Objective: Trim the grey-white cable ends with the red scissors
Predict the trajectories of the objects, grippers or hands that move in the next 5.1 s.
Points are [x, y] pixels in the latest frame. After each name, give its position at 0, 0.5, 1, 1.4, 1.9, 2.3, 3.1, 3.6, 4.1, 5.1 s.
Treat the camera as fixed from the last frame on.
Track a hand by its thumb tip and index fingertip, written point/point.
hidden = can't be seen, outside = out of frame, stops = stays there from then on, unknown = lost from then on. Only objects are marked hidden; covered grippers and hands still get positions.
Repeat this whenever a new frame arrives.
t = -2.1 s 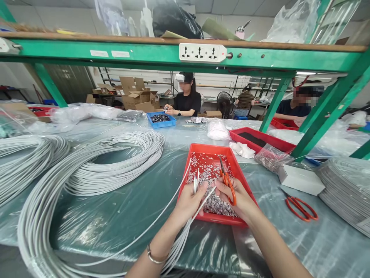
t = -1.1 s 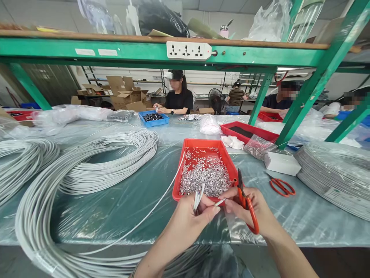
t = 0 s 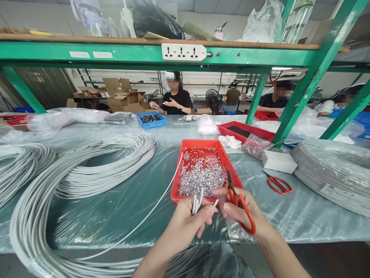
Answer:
red-handled scissors: [236, 201] [238, 197] [236, 197] [222, 170] [228, 193] [244, 232] [237, 235] [229, 207] [230, 203] [229, 204]
bundle of grey-white cables: [197, 205] [198, 208] [192, 200] [204, 207] [186, 210] [187, 216] [190, 218] [195, 219] [195, 216] [193, 212]
left hand: [215, 207]/[211, 221] [214, 208]/[216, 219] [210, 199]/[207, 205] [212, 210]/[215, 211] [202, 204]/[199, 213] [207, 213]/[204, 225] [203, 216]/[207, 233] [212, 216]/[212, 236] [213, 216]/[211, 223] [209, 209]/[210, 225]
right hand: [220, 207]/[218, 204] [217, 204]/[222, 205] [213, 200]/[220, 205] [219, 171]/[229, 176] [225, 201]/[218, 183] [245, 239]/[229, 213] [243, 244]/[223, 218] [214, 217]/[220, 223] [214, 209]/[226, 222] [212, 215]/[213, 215]

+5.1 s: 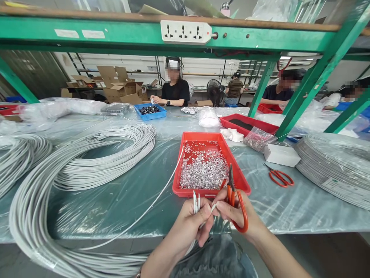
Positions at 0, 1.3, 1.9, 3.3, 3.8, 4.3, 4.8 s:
red-handled scissors: [235, 198] [227, 184] [228, 191] [226, 168] [240, 195] [234, 235] [236, 240]
bundle of grey-white cables: [197, 206] [190, 206] [191, 206] [207, 234] [188, 206] [181, 218] [184, 220]
left hand: [213, 203]/[214, 219] [205, 198]/[204, 202] [206, 200]/[205, 209] [224, 238]/[224, 245] [194, 219]/[194, 217] [202, 225]/[194, 225] [206, 225]/[197, 227]
right hand: [217, 210]/[217, 209] [208, 196]/[209, 189] [206, 202]/[209, 200] [221, 175]/[229, 179] [242, 207]/[223, 186] [237, 258]/[220, 215] [239, 248]/[222, 218]

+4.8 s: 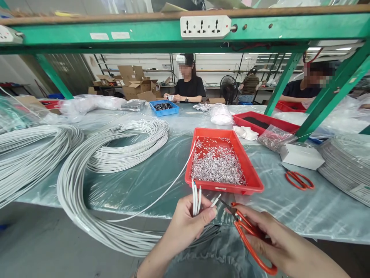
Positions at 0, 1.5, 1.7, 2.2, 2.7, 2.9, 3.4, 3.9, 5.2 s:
red-handled scissors: [246, 229] [243, 198] [242, 195] [244, 201] [244, 200] [244, 198] [244, 198] [246, 204] [244, 193]
bundle of grey-white cables: [197, 204] [204, 201] [206, 203] [203, 200] [207, 200] [207, 200] [206, 197] [212, 203] [211, 195]
left hand: [218, 209]/[208, 212] [224, 206]/[221, 215] [223, 206]/[221, 215] [221, 202]/[218, 209] [224, 202]/[217, 209] [223, 201]/[219, 210] [223, 199]/[219, 206] [224, 213]/[225, 228] [226, 198]/[221, 207]
right hand: [248, 236]/[232, 208] [226, 202]/[232, 211] [228, 196]/[235, 211] [220, 205]/[224, 201] [222, 202]/[223, 202] [222, 201]/[226, 203] [222, 201]/[229, 206] [222, 208]/[227, 210] [229, 190]/[232, 204]

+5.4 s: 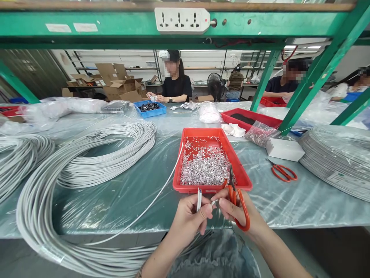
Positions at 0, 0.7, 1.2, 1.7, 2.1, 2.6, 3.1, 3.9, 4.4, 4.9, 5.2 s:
red-handled scissors: [236, 198] [231, 198] [237, 203] [237, 200] [234, 197] [231, 164] [219, 179] [227, 188] stops
bundle of grey-white cables: [199, 202] [198, 204] [197, 204] [200, 205] [199, 198] [193, 191] [189, 184] [193, 195] stops
left hand: [213, 205]/[209, 216] [212, 207]/[212, 219] [210, 205]/[209, 220] [213, 206]/[211, 215] [210, 201]/[208, 213] [200, 191]/[202, 203] [197, 183]/[199, 195] [205, 192]/[202, 200] [206, 192]/[204, 198] [206, 192]/[203, 198] [205, 191]/[204, 206]
right hand: [219, 201]/[218, 206] [217, 201]/[222, 214] [212, 215]/[212, 210] [214, 205]/[219, 206] [212, 198]/[213, 206] [218, 168]/[225, 166] [200, 184]/[209, 193] [205, 194]/[211, 197] [205, 192]/[212, 196] [207, 188]/[211, 194] [203, 198]/[209, 196]

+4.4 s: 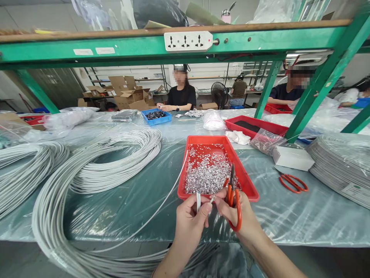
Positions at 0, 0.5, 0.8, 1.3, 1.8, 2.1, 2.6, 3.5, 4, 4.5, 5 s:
red-handled scissors: [233, 197] [234, 199] [233, 199] [229, 201] [239, 203] [237, 207] [239, 208] [230, 170] [225, 192] [232, 194] [235, 201]
bundle of grey-white cables: [198, 204] [199, 202] [198, 201] [203, 197] [204, 203] [207, 211] [204, 210] [196, 201] [199, 202] [197, 205] [196, 207]
left hand: [211, 201]/[209, 207] [211, 201]/[208, 207] [210, 200]/[209, 216] unknown
right hand: [210, 202]/[217, 205] [212, 197]/[216, 204] [208, 208]/[214, 206] [216, 217]/[212, 208] [222, 210]/[218, 211] [218, 220]/[216, 217] [215, 216]/[214, 209] [218, 171]/[221, 171] [213, 203]/[213, 195] [215, 198]/[215, 195] [213, 206]/[214, 209]

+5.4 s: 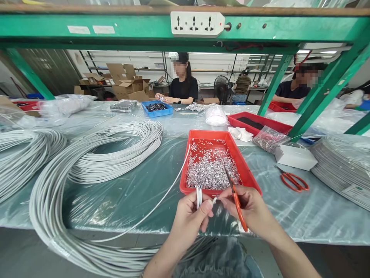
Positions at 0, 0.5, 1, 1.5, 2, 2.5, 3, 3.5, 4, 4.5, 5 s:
red-handled scissors: [236, 201] [235, 225] [255, 195] [245, 201] [242, 202] [237, 195] [235, 172] [243, 226] [245, 227] [246, 227] [257, 217]
bundle of grey-white cables: [199, 199] [198, 200] [196, 199] [198, 198] [201, 204] [205, 203] [201, 197] [198, 207] [199, 207] [200, 206] [203, 209]
left hand: [213, 199]/[209, 210] [212, 199]/[212, 204] [209, 198]/[211, 208] [211, 198]/[210, 211] [222, 209]/[213, 212] [215, 207]/[218, 219] [208, 197]/[216, 203] [214, 206]/[214, 208] [222, 211]/[213, 213] [210, 208]/[214, 216] [212, 213]/[217, 225]
right hand: [218, 206]/[221, 204] [243, 241]/[227, 205] [244, 193]/[238, 181] [221, 204]/[222, 204] [217, 210]/[223, 208] [215, 196]/[217, 201] [229, 177]/[228, 165] [246, 237]/[230, 208] [247, 233]/[230, 206] [246, 228]/[230, 209] [237, 220]/[232, 213]

